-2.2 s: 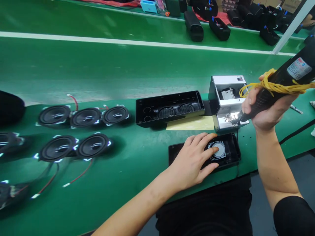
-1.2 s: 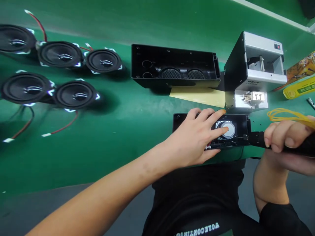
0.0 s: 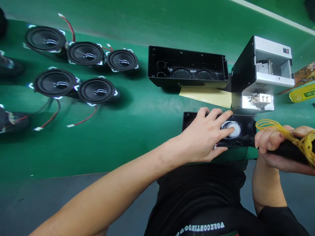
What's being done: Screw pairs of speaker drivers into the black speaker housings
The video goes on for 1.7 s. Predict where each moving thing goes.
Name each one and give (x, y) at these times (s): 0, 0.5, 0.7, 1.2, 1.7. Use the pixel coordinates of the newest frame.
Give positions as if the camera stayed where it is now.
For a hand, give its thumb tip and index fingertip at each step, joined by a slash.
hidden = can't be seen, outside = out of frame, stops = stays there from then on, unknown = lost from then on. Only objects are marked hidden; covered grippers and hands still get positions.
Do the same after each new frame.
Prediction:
black electric screwdriver with yellow cord: (293, 148) (307, 149) outside outside outside
left hand: (225, 148)/(231, 130) (226, 150)/(231, 131) (228, 142)/(230, 133) (215, 136)/(227, 129) (215, 148)/(228, 129)
right hand: outside/(281, 142) outside/(309, 134) unknown

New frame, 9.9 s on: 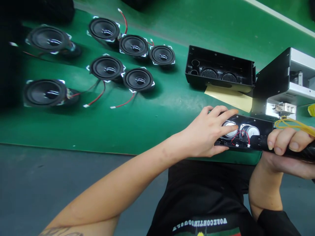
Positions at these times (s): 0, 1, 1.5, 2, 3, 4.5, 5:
black electric screwdriver with yellow cord: (293, 147) hidden hidden hidden outside (297, 143) (275, 140)
left hand: (225, 147)/(235, 129) (228, 149)/(234, 131) (227, 147)/(235, 131) (219, 141)/(228, 129) (217, 138)/(227, 129) (227, 148)/(231, 133) (227, 148)/(232, 134)

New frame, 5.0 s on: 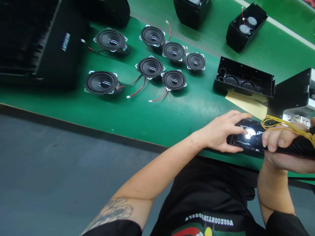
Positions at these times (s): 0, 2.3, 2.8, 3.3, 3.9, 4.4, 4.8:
black speaker housing with two drivers: (255, 138) outside outside stops
black speaker housing: (244, 80) (244, 80) (241, 86) (227, 129) (222, 140) stops
round speaker driver with red wire: (174, 80) (174, 80) (174, 81) (174, 80) (166, 107) (161, 110) (170, 99)
round speaker driver with red wire: (196, 62) (196, 62) (196, 62) (196, 62) (196, 62) (210, 71) (228, 91)
left hand: (242, 150)/(247, 138) outside (179, 91)/(182, 73) (174, 88)/(187, 66) (167, 112)/(166, 100) (163, 114)/(164, 102) (165, 108)/(166, 93)

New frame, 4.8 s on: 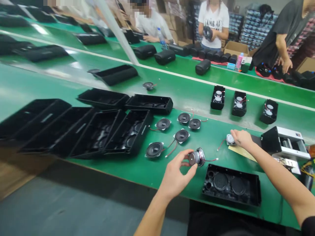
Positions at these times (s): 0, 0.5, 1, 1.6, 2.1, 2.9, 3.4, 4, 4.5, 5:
black electric screwdriver with yellow cord: hidden (304, 181) (304, 181) (304, 181) (304, 181) (304, 181) (304, 181) outside outside outside
black speaker housing: (232, 185) (232, 185) (232, 185) (232, 185) (232, 185) (232, 185) (232, 185) (231, 181) (245, 176) (244, 175)
round speaker driver with red wire: (197, 157) (220, 182) (221, 185) (222, 186) (223, 185) (222, 186) hidden hidden hidden hidden
round speaker driver with red wire: (231, 139) (235, 139) (250, 185) (242, 181) (242, 181) (241, 180) (245, 179) (242, 182) (257, 178) (256, 177)
left hand: (194, 163)/(193, 152) (218, 186)/(226, 173) (220, 188)/(225, 179) (220, 188)/(226, 179) (220, 190)/(226, 177) (220, 189)/(226, 177) (236, 216)/(243, 186) (225, 195)/(240, 184) (242, 188)/(255, 179) (242, 189)/(253, 179)
right hand: (228, 137)/(231, 135) (235, 144)/(234, 135) (251, 196)/(249, 181) (243, 190)/(241, 178) (245, 190)/(241, 179) (244, 189)/(240, 178) (304, 179)/(313, 176) outside outside outside/(308, 138)

